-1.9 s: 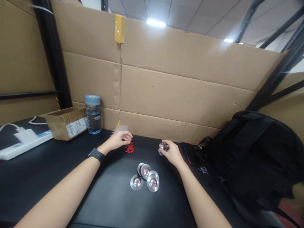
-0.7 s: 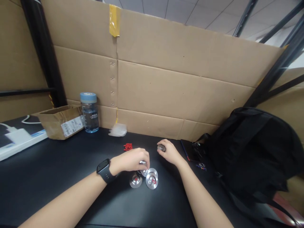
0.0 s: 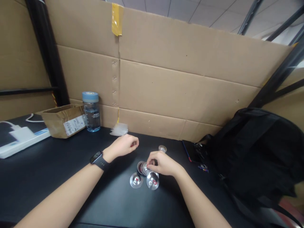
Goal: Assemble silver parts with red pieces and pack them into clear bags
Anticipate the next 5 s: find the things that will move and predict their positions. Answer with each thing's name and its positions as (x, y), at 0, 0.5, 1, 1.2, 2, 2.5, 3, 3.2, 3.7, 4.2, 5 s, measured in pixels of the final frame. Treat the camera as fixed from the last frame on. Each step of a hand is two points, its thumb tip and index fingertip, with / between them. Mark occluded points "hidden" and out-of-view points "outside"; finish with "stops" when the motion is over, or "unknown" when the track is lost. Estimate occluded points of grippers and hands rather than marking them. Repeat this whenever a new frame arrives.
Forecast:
silver metal disc: (147, 168) (150, 151) (149, 151) (151, 148) (164, 148) (163, 149) (163, 148) (163, 148) hidden hidden hidden
silver metal disc: (143, 168) (143, 168) (143, 168) (143, 168) (143, 168) (143, 168) (145, 169) (145, 168) (147, 150) (151, 149) (163, 148)
small red piece: hidden (151, 149) (149, 149) (148, 149) (129, 144) hidden hidden hidden hidden hidden hidden
small red piece: hidden (146, 170) (146, 170) (146, 170) (146, 170) (146, 170) hidden hidden hidden (145, 148) (130, 145)
left hand: (137, 146)/(137, 148) (150, 153)/(151, 150) (150, 150)/(151, 151) (149, 150)/(150, 151) (131, 144)/(130, 144) (140, 157)/(142, 155) (146, 170)/(148, 171) (146, 166)/(147, 169) (149, 150)/(149, 150) (142, 148)/(144, 148) (130, 144)/(131, 145)
right hand: (148, 166)/(147, 167) (151, 149)/(152, 150) (150, 150)/(152, 150) (149, 152)/(153, 148) (163, 150)/(164, 147) (163, 153)/(162, 147) (162, 152)/(161, 147) (162, 150)/(161, 144) (145, 159)/(147, 144) (148, 155)/(149, 143) (161, 151)/(162, 147)

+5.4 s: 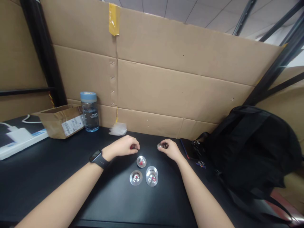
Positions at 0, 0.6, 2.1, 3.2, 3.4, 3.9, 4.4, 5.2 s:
silver metal disc: (141, 161) (143, 150) (149, 148) (162, 146) (161, 147) (162, 146) (161, 147) hidden
silver metal disc: (136, 177) (136, 177) (136, 177) (136, 177) (136, 177) (136, 177) (135, 177) (146, 148)
small red piece: (142, 163) (145, 155) (145, 147) (128, 143) hidden hidden hidden hidden
small red piece: (137, 177) (137, 177) (137, 177) (137, 177) (137, 177) (137, 177) (135, 177) (149, 147)
left hand: (136, 151)/(139, 151) (145, 151)/(146, 153) (142, 148)/(143, 146) (128, 142)/(131, 143) (128, 142)/(131, 143) (129, 140)/(133, 141) (133, 141)/(137, 142) (146, 149)/(147, 149)
right hand: (159, 148)/(161, 144) (152, 152)/(153, 141) (148, 153)/(147, 141) (161, 148)/(161, 143) (161, 148)/(161, 146) (162, 151)/(161, 146) (137, 179)/(135, 177) (148, 147)/(149, 147)

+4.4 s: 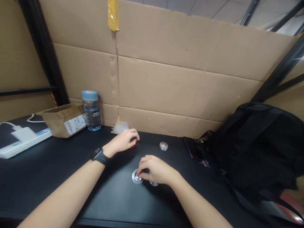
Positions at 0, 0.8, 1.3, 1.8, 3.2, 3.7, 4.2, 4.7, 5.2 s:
silver metal disc: (138, 177) (148, 147) (152, 146) (167, 142) (164, 145) hidden hidden hidden hidden
silver metal disc: (154, 182) (154, 182) (154, 182) (154, 182) (156, 180) (148, 142) (150, 146) (149, 145) (152, 147)
small red piece: (138, 176) (151, 146) (147, 146) (129, 142) hidden hidden hidden hidden hidden
small red piece: (157, 179) (157, 179) (157, 179) (157, 179) (158, 179) (147, 139) (149, 142) (152, 145) (152, 147)
left hand: (136, 140)/(139, 141) (148, 148)/(149, 148) (145, 146)/(145, 146) (128, 142)/(129, 143) (159, 180)/(161, 183) (147, 139)/(150, 140) (151, 144)/(154, 143) (147, 140)/(149, 137) (150, 147)/(151, 139)
right hand: (139, 179)/(137, 177) (151, 147)/(151, 146) (149, 150)/(153, 141) (164, 144)/(165, 141) (164, 149)/(163, 140) (152, 151)/(151, 145) (147, 153)/(152, 151) (149, 153)/(148, 141) (150, 154)/(150, 140)

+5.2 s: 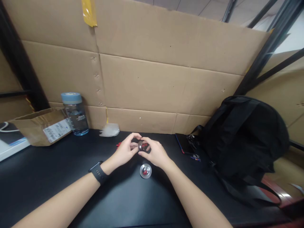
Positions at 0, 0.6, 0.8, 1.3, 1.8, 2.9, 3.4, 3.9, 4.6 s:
silver metal disc: (142, 146) (140, 148) (140, 147) (139, 147) (141, 146) (158, 139) (156, 143) stops
small red piece: (143, 146) (142, 148) (141, 148) (140, 147) (140, 145) (121, 146) hidden hidden hidden
left hand: (140, 147)/(141, 138) (141, 146)/(140, 138) (140, 145)/(140, 138) (138, 144)/(138, 140) (138, 146)/(139, 145) (121, 146)/(123, 145) (118, 147)/(121, 145) (147, 174)/(150, 167) (145, 167)/(144, 169)
right hand: (140, 154)/(140, 140) (139, 153)/(140, 146) (139, 153)/(140, 147) (139, 152)/(140, 148) (138, 152)/(140, 148) (160, 136)/(158, 140) (160, 139)/(161, 144) (161, 136)/(162, 141) (154, 138)/(155, 144)

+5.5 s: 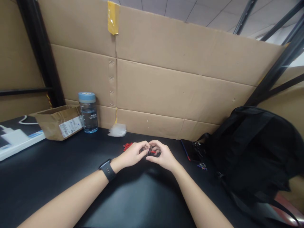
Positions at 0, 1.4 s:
silver metal disc: (150, 150) (162, 148)
small red piece: (155, 153) (128, 152)
left hand: (148, 151)/(149, 152) (128, 152)/(128, 151)
right hand: (148, 159)/(148, 145) (160, 152)/(160, 146)

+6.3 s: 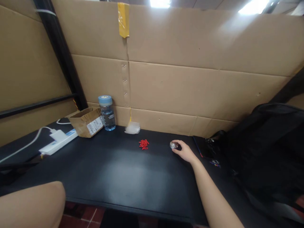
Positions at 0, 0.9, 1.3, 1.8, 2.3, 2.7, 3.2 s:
right hand: (173, 148)/(172, 142) (176, 156)/(174, 143) (175, 189)/(176, 171) (175, 187)/(175, 170) (175, 187)/(175, 170) (174, 165)/(171, 157) (174, 147)/(172, 141)

